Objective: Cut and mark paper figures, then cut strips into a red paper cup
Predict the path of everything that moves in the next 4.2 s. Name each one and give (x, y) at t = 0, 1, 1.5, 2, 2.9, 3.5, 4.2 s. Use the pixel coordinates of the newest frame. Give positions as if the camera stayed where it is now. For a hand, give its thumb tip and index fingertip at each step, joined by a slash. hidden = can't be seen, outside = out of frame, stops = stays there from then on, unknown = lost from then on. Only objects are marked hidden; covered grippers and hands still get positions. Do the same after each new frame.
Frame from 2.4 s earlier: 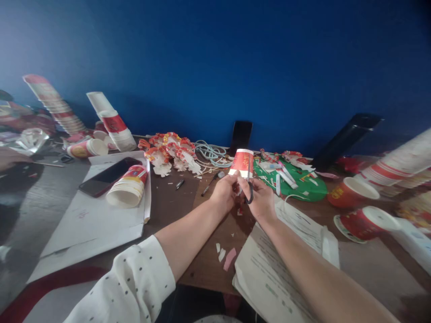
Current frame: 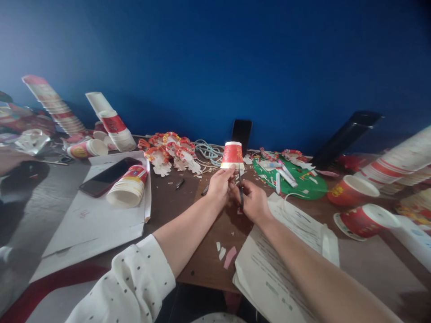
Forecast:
red paper cup: (232, 156) (236, 159) (238, 161) (241, 162) (240, 162) (242, 161) (234, 154)
black-handled scissors: (240, 185) (241, 186) (243, 184) (246, 180) (248, 180) (250, 179) (239, 185)
right hand: (232, 188)/(234, 193) (232, 187)/(234, 190) (234, 184)/(239, 192) (235, 181)/(238, 185) (238, 179)/(242, 188) (239, 177)/(241, 184) (230, 188)/(232, 188)

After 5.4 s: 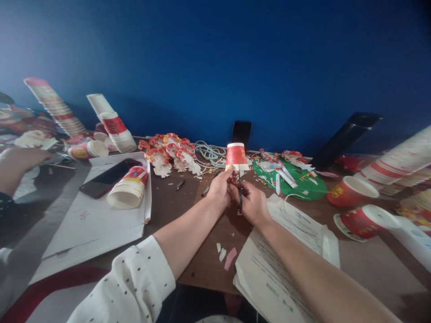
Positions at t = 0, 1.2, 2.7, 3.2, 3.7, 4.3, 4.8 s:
red paper cup: (236, 156) hidden (234, 156) (244, 158) (253, 171) (240, 168) (221, 156)
black-handled scissors: (240, 187) (247, 181) (243, 183) (274, 176) (278, 171) (275, 173) (243, 181)
right hand: (231, 188)/(233, 192) (236, 181)/(239, 187) (232, 185)/(237, 188) (260, 167)/(267, 164) (265, 167)/(267, 160) (267, 167)/(260, 168) (233, 188)/(237, 190)

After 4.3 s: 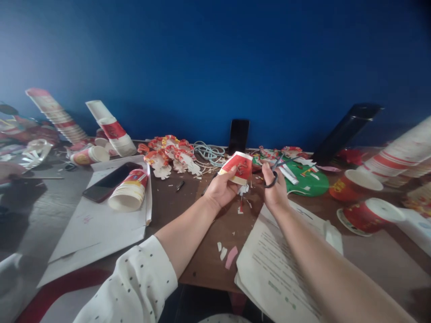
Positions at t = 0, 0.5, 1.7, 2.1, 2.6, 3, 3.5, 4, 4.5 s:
red paper cup: (238, 167) (218, 155) (223, 151) (217, 145) (247, 156) (239, 154) (222, 144) (234, 150) (236, 153)
black-handled scissors: (273, 170) (241, 180) (237, 186) (239, 183) (269, 167) (258, 170) (239, 184) stops
left hand: (236, 167)/(240, 164) (216, 155)/(220, 158) (226, 159)/(224, 162) (224, 158)/(225, 158) (246, 171)/(245, 172) (234, 162)/(231, 164) (221, 156)/(220, 158) (234, 164)/(231, 167) (236, 167)/(233, 171)
right hand: (265, 164)/(258, 165) (231, 186)/(236, 188) (228, 192)/(231, 194) (230, 187)/(234, 188) (256, 167)/(258, 164) (251, 169)/(249, 168) (230, 190)/(231, 187) (230, 187)/(230, 181) (230, 185)/(229, 179)

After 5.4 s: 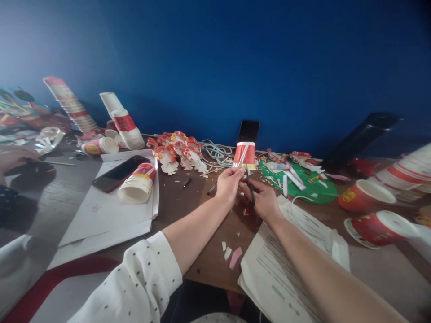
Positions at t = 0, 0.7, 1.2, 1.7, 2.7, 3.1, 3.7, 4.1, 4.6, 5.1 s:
red paper cup: (245, 155) (244, 156) (245, 156) (250, 160) (253, 159) (249, 159) (247, 159) (247, 158) (246, 159) (250, 163)

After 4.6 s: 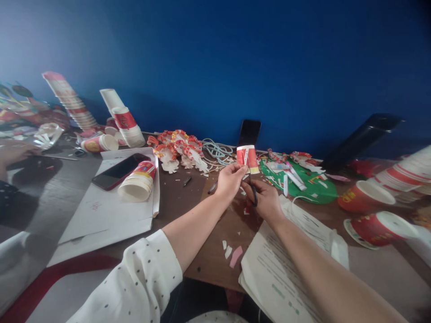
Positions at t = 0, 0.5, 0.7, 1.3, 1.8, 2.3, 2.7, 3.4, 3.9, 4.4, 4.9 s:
red paper cup: (247, 158) (252, 162) (251, 163) (251, 164) (251, 160) (247, 160) (238, 155) (256, 164) (250, 165) stops
black-handled scissors: (251, 183) (254, 183) (253, 183) (253, 184) (253, 183) (249, 185) (273, 175) (282, 173) (280, 172) (278, 170) (275, 172)
left hand: (248, 166)/(245, 171) (253, 169)/(249, 174) (254, 169)/(249, 175) (253, 169)/(249, 175) (252, 170)/(249, 175) (246, 165)/(242, 168) (243, 163)/(239, 166) (255, 172)/(251, 170) (248, 166)/(244, 165) (239, 163)/(238, 162) (242, 163)/(239, 157)
right hand: (241, 184)/(240, 185) (242, 182)/(243, 183) (243, 181)/(243, 184) (244, 181)/(244, 188) (245, 183)/(243, 185) (239, 187)/(240, 186) (261, 171)/(260, 175) (269, 172)/(273, 169) (266, 172)/(269, 167) (262, 175)/(267, 166) (260, 176)/(264, 169)

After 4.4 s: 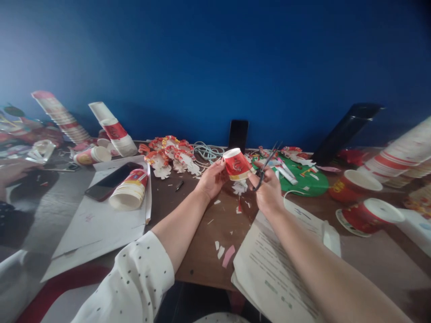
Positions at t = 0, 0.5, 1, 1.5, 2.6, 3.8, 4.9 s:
red paper cup: (237, 164) (236, 165) (238, 165) (239, 165) (222, 158) (244, 179) (235, 162)
left hand: (226, 163)/(227, 162) (229, 163)/(226, 157) (228, 168)/(229, 157) (228, 163)/(227, 158) (215, 163)/(215, 162) (233, 173)/(233, 177) (240, 178)/(246, 168)
right hand: (249, 173)/(255, 164) (248, 174)/(252, 167) (249, 173)/(254, 168) (251, 172)/(254, 166) (258, 180)/(264, 167) (244, 178)/(251, 160) (248, 168)/(235, 166)

